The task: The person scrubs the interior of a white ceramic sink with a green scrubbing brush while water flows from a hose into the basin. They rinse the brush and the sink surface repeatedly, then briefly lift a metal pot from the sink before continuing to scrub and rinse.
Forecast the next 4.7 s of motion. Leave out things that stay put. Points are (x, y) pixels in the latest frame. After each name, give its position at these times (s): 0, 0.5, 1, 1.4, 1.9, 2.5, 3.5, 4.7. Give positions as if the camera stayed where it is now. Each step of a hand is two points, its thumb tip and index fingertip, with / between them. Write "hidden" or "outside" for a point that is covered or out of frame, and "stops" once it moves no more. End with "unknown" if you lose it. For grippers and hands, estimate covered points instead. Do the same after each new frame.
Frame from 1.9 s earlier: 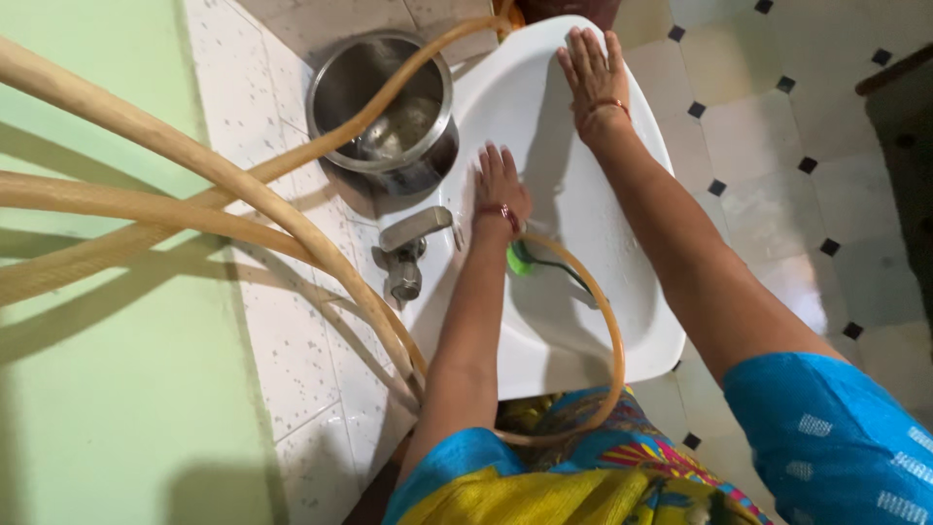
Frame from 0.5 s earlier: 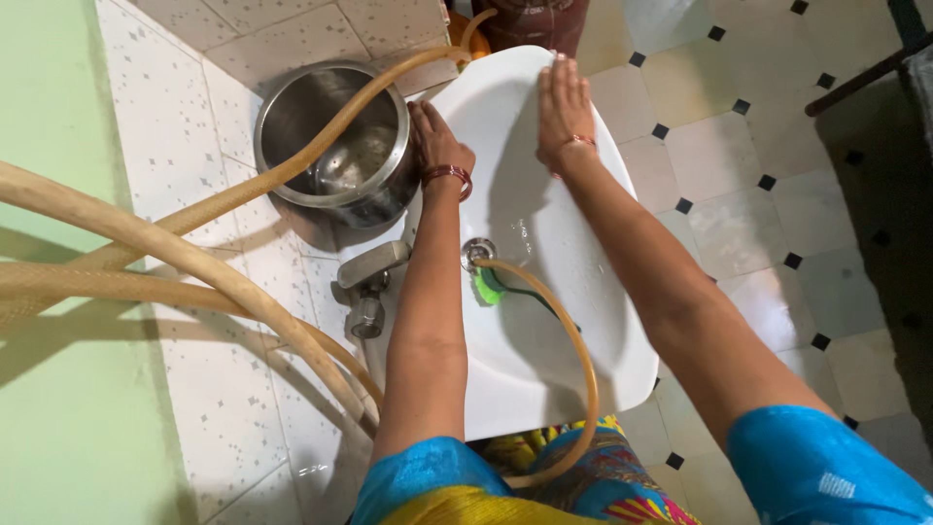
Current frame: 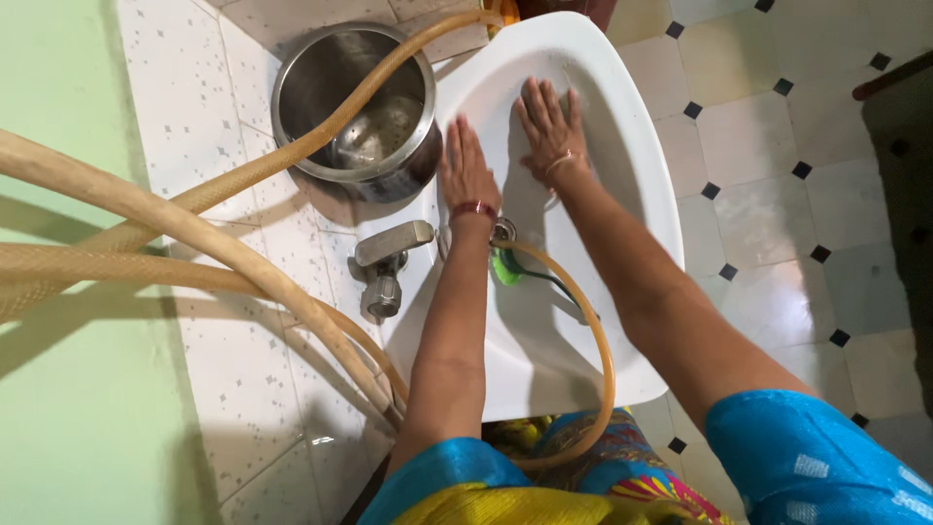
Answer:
green scrubbing brush: (531, 273) (531, 273) (524, 301) (492, 288) (499, 253) (493, 236) (494, 252) (555, 125)
left hand: (490, 170)/(467, 129) (463, 246)/(457, 217) (539, 323)/(527, 308) (515, 305)/(504, 295) (525, 272)/(517, 271) (518, 241)/(516, 244) (545, 270)/(507, 250) (589, 144)/(558, 122)
right hand: (524, 157)/(522, 97) (460, 271)/(457, 237) (546, 346)/(541, 303) (513, 317)/(513, 302) (532, 284)/(528, 270) (523, 263)/(524, 254) (502, 278)/(509, 267) (569, 159)/(575, 153)

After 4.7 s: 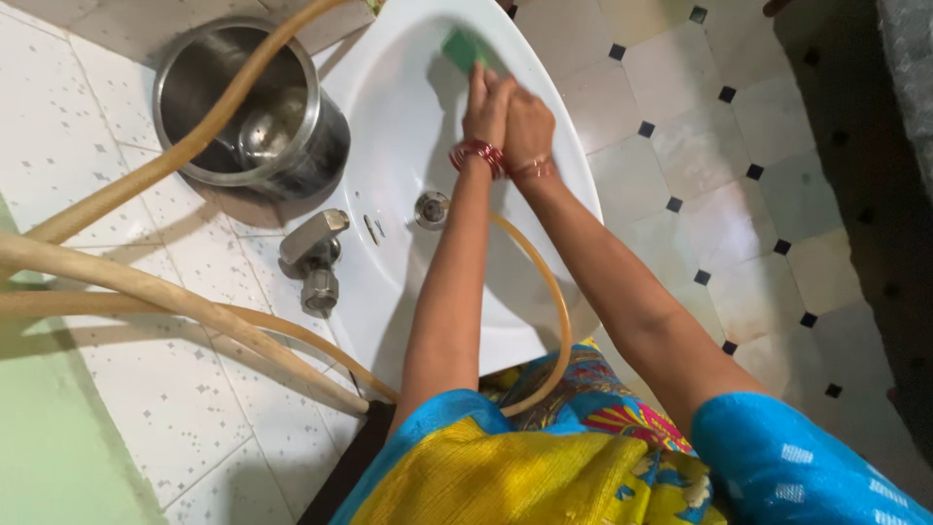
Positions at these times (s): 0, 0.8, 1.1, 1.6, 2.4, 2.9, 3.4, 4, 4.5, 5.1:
green scrubbing brush: (472, 64) (498, 117) (482, 111) (429, 144) (409, 85) (498, 100) (471, 121) (431, 190) (496, 216) (508, 235)
left hand: (510, 79)/(478, 62) (522, 146)/(501, 134) (512, 134)/(500, 129) (461, 139)/(460, 147) (438, 74)/(444, 107) (518, 106)/(510, 110) (497, 122)/(487, 129) (458, 181)/(451, 202) (521, 230)/(514, 243) (522, 238)/(517, 247)
right hand: (492, 97)/(497, 91) (516, 175)/(517, 164) (487, 154)/(491, 144) (454, 157)/(461, 154) (444, 116)/(453, 109) (514, 118)/(518, 114) (480, 153)/(494, 144) (450, 213)/(462, 203) (514, 272)/(525, 263) (515, 266)/(523, 256)

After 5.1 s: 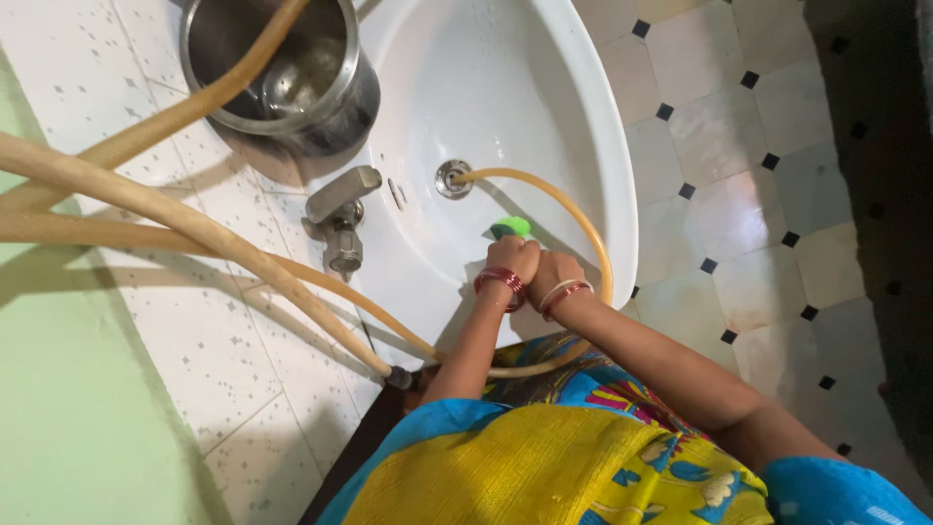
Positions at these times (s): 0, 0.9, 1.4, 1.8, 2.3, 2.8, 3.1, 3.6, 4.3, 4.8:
green scrubbing brush: (516, 233) (561, 198) (564, 155) (577, 189) (589, 171) (568, 17) (619, 223) (452, 9) (512, 71) (572, 146)
thin yellow rubber hose: (605, 265) (590, 225) (609, 188) (602, 288) (530, 312) (557, 281) stops
left hand: (529, 237)/(523, 246) (572, 215)/(570, 228) (576, 185)/(576, 192) (594, 206)/(590, 190) (536, 277)/(529, 265) (536, 206)/(537, 188) (561, 209)/(560, 192) (530, 203)/(522, 190) (507, 205)/(507, 192) (509, 207)/(509, 194)
right hand: (521, 264)/(529, 254) (568, 264)/(573, 262) (582, 218)/(588, 214) (601, 238)/(596, 226) (601, 192)/(595, 163) (599, 55)/(598, 59) (622, 263)/(622, 230) (454, 48)/(452, 29) (531, 115)/(518, 109) (590, 163)/(582, 163)

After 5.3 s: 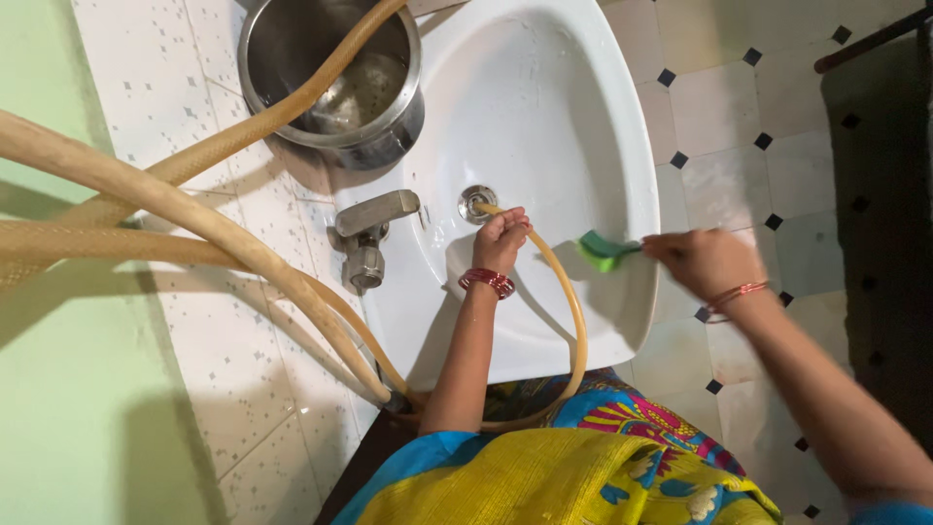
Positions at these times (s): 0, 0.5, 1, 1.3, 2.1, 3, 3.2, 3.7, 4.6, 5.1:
green scrubbing brush: (620, 251) (657, 87) (474, 35) (507, 43) (524, 172) (574, 192) (554, 183) (469, 167) (555, 324) (643, 232)
left hand: (522, 223)/(523, 210) (518, 221)/(519, 208) (514, 219)/(515, 207) (506, 217)/(503, 202) (474, 213)/(461, 198) (490, 213)/(482, 201) (488, 215)/(477, 201) (455, 209)/(436, 195) (457, 204)/(448, 185) (460, 204)/(456, 183)
right hand: (649, 238)/(647, 233) (684, 103)/(676, 111) (491, 71)/(483, 54) (519, 76)/(512, 66) (546, 169)/(540, 167) (602, 211)/(583, 203) (576, 218)/(560, 201) (484, 181)/(480, 174) (583, 333)/(567, 311) (683, 228)/(665, 227)

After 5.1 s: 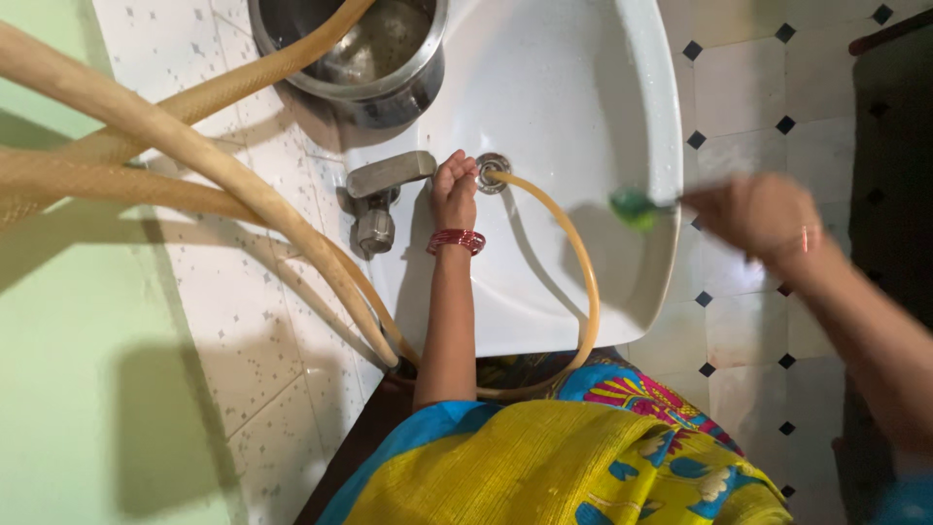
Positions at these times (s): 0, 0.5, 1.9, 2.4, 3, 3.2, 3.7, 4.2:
green scrubbing brush: (652, 209) (635, 133) (415, 210) (471, 326) (672, 238) (672, 49) outside (629, 34)
left hand: (466, 173)/(462, 152) (470, 169)/(465, 153) (487, 170)/(488, 152) (487, 163)/(496, 141) (491, 163)/(502, 142) (492, 167)/(500, 148) stops
right hand: (694, 205)/(675, 205) (658, 129)/(661, 127) (478, 250)/(484, 244) (500, 336)/(486, 323) (713, 247)/(712, 234) (702, 73)/(704, 64) (469, 13)/outside (646, 78)/(645, 61)

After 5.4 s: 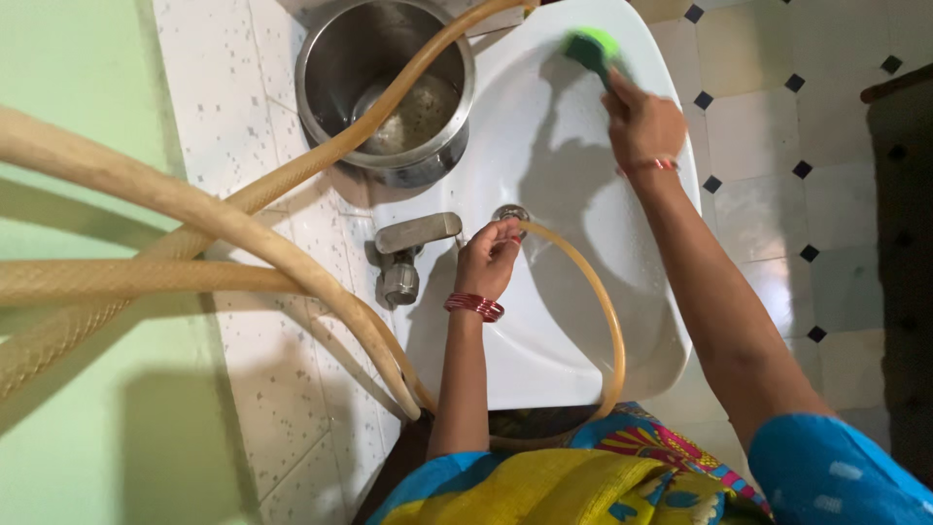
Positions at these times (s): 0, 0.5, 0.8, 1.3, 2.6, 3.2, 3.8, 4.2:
green scrubbing brush: (601, 64) (502, 150) (506, 149) (625, 102) (482, 220) (492, 315) (649, 269) (664, 354)
left hand: (514, 239)/(514, 220) (515, 242)/(515, 225) (517, 241)/(518, 223) (511, 240)/(513, 227) (486, 236)/(483, 222) (464, 266)/(469, 260) (544, 255)/(545, 241) (610, 300)/(603, 266)
right hand: (597, 103)/(586, 89) (538, 132)/(531, 133) (530, 150)/(530, 152) (640, 116)/(650, 127) (501, 241)/(499, 235) (496, 329)/(487, 317) (666, 294)/(655, 276) (682, 381)/(676, 356)

